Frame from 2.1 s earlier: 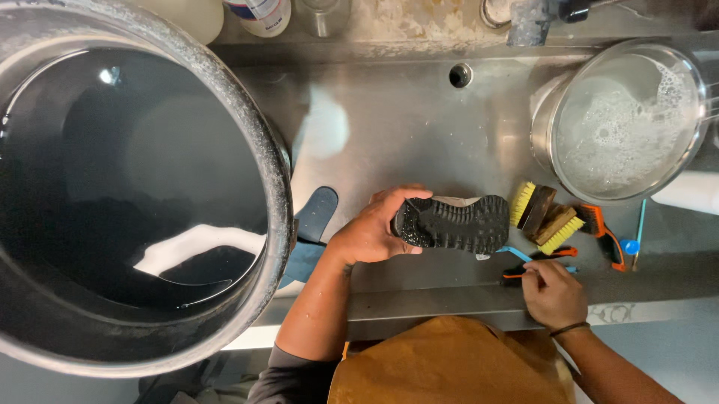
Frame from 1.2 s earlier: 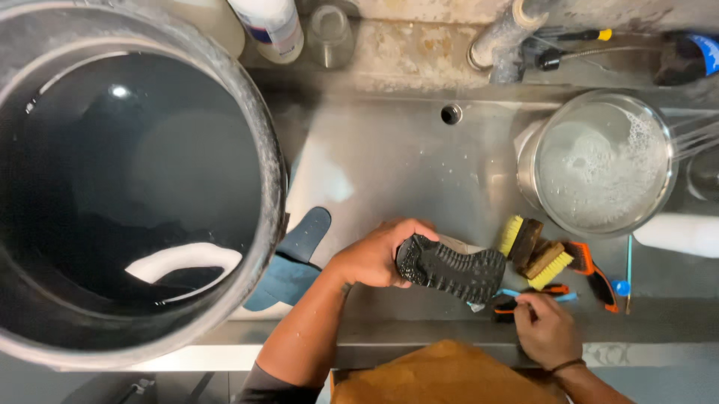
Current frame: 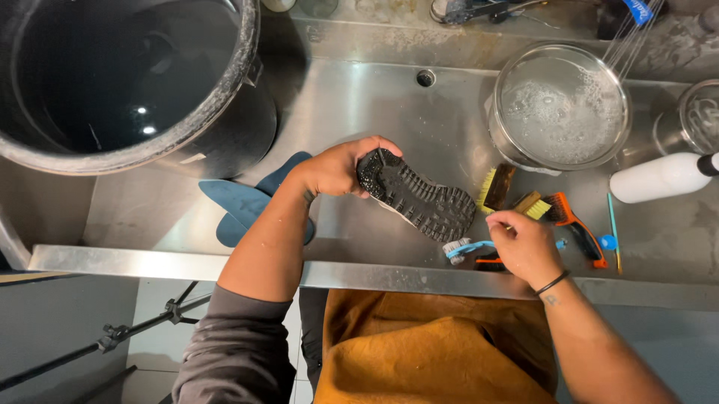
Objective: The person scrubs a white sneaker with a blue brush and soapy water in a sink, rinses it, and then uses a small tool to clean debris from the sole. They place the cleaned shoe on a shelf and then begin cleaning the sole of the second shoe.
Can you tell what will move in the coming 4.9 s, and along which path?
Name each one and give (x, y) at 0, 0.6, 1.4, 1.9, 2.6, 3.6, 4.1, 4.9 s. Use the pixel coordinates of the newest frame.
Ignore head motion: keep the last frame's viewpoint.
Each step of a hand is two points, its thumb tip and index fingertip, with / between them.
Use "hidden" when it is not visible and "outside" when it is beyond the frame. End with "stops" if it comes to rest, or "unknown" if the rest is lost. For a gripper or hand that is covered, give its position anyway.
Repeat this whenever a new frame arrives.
sneaker with black treaded sole: (417, 196) (419, 189) (419, 188) (419, 193) (422, 187) (425, 185) (430, 188) (424, 185)
small black screwdriver with yellow cap: hidden outside (503, 12) (488, 24) (487, 28) (474, 150) (459, 164) (447, 162)
left hand: (373, 208)/(403, 161) (369, 197)/(401, 157) (370, 196)/(403, 155) (377, 205)/(406, 155) (384, 202)/(405, 154) (398, 207)/(413, 151) (417, 220)/(429, 163) (417, 218)/(427, 160)
right hand: (495, 232)/(493, 227) (541, 8)/outside outside (489, 28)/(484, 35) (489, 30)/(487, 37) (479, 158)/(468, 151) (449, 193)/(444, 184) (431, 185)/(435, 183)

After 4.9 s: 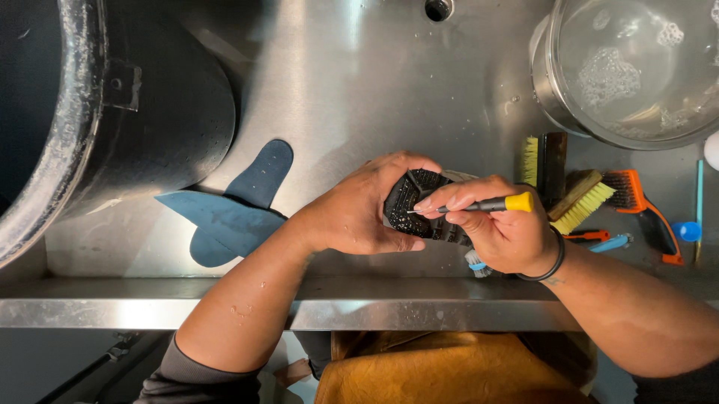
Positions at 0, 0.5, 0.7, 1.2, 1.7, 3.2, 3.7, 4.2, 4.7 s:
sneaker with black treaded sole: (436, 208) (439, 212) (436, 213) (442, 211) (462, 214) (446, 216) stops
small black screwdriver with yellow cap: (472, 206) (478, 187) (477, 209) (496, 191) (586, 113) (476, 174) stops
right hand: (445, 217)/(452, 211) (454, 200)/(459, 193) (444, 212)/(455, 207) (468, 197)/(478, 191) (562, 122)/(569, 122) (456, 186)/(463, 179) (462, 177)/(467, 172) (458, 177)/(462, 173) (453, 183)/(458, 178)

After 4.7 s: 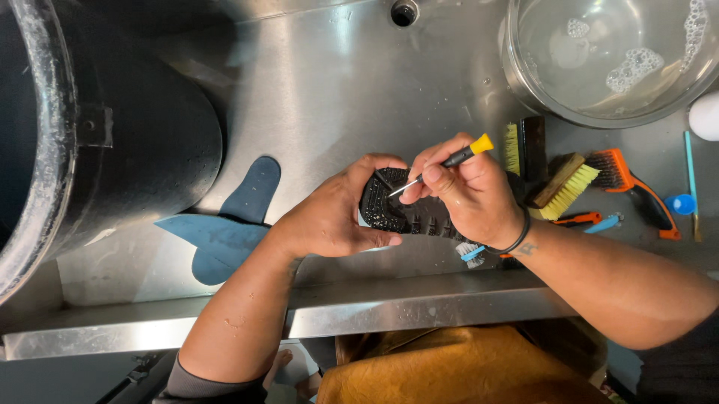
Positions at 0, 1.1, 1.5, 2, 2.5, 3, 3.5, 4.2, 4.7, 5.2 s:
sneaker with black treaded sole: (425, 211) (413, 186) (407, 176) (399, 172) (385, 171) (370, 170) stops
small black screwdriver with yellow cap: (443, 167) (457, 162) (463, 172) (470, 182) (447, 155) (439, 161) (437, 163) (437, 160) (435, 163) (435, 165)
left hand: (400, 250)/(404, 168) (374, 224)/(376, 153) (356, 215)/(358, 143) (354, 214)/(353, 140) (333, 157)/(333, 138) (320, 146)/(324, 140) stops
right hand: (423, 182)/(428, 177) (454, 161)/(442, 178) (610, 33)/(603, 53) (454, 202)/(460, 204) (432, 170)/(434, 180) (425, 175)/(426, 185) (423, 175)/(424, 185) (424, 175)/(427, 186) (422, 179)/(427, 189) (420, 184)/(423, 194)

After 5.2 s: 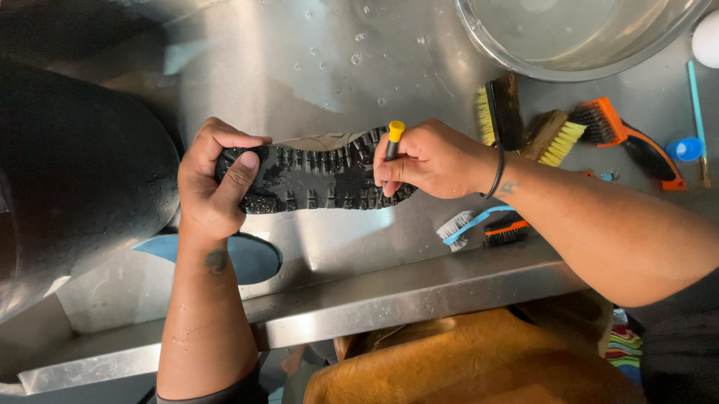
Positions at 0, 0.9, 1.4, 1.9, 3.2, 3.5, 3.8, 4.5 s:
sneaker with black treaded sole: (317, 173) (316, 173) (316, 173) (327, 172) (333, 192) stops
small black screwdriver with yellow cap: (391, 155) (389, 159) (389, 159) (548, 14) (388, 138) (389, 139) (390, 131) outside
left hand: (252, 158)/(257, 151) (253, 156)/(257, 148) (252, 157)/(257, 150) (255, 159)/(265, 153) (258, 170)/(286, 158) (257, 173)/(287, 154) (256, 173)/(286, 152) (256, 182)/(279, 154)
right hand: (377, 178)/(384, 187) (375, 181)/(382, 192) (375, 180)/(383, 192) outside/(536, 16) (368, 158)/(364, 161) (365, 158)/(361, 157) (369, 150)/(364, 150) outside

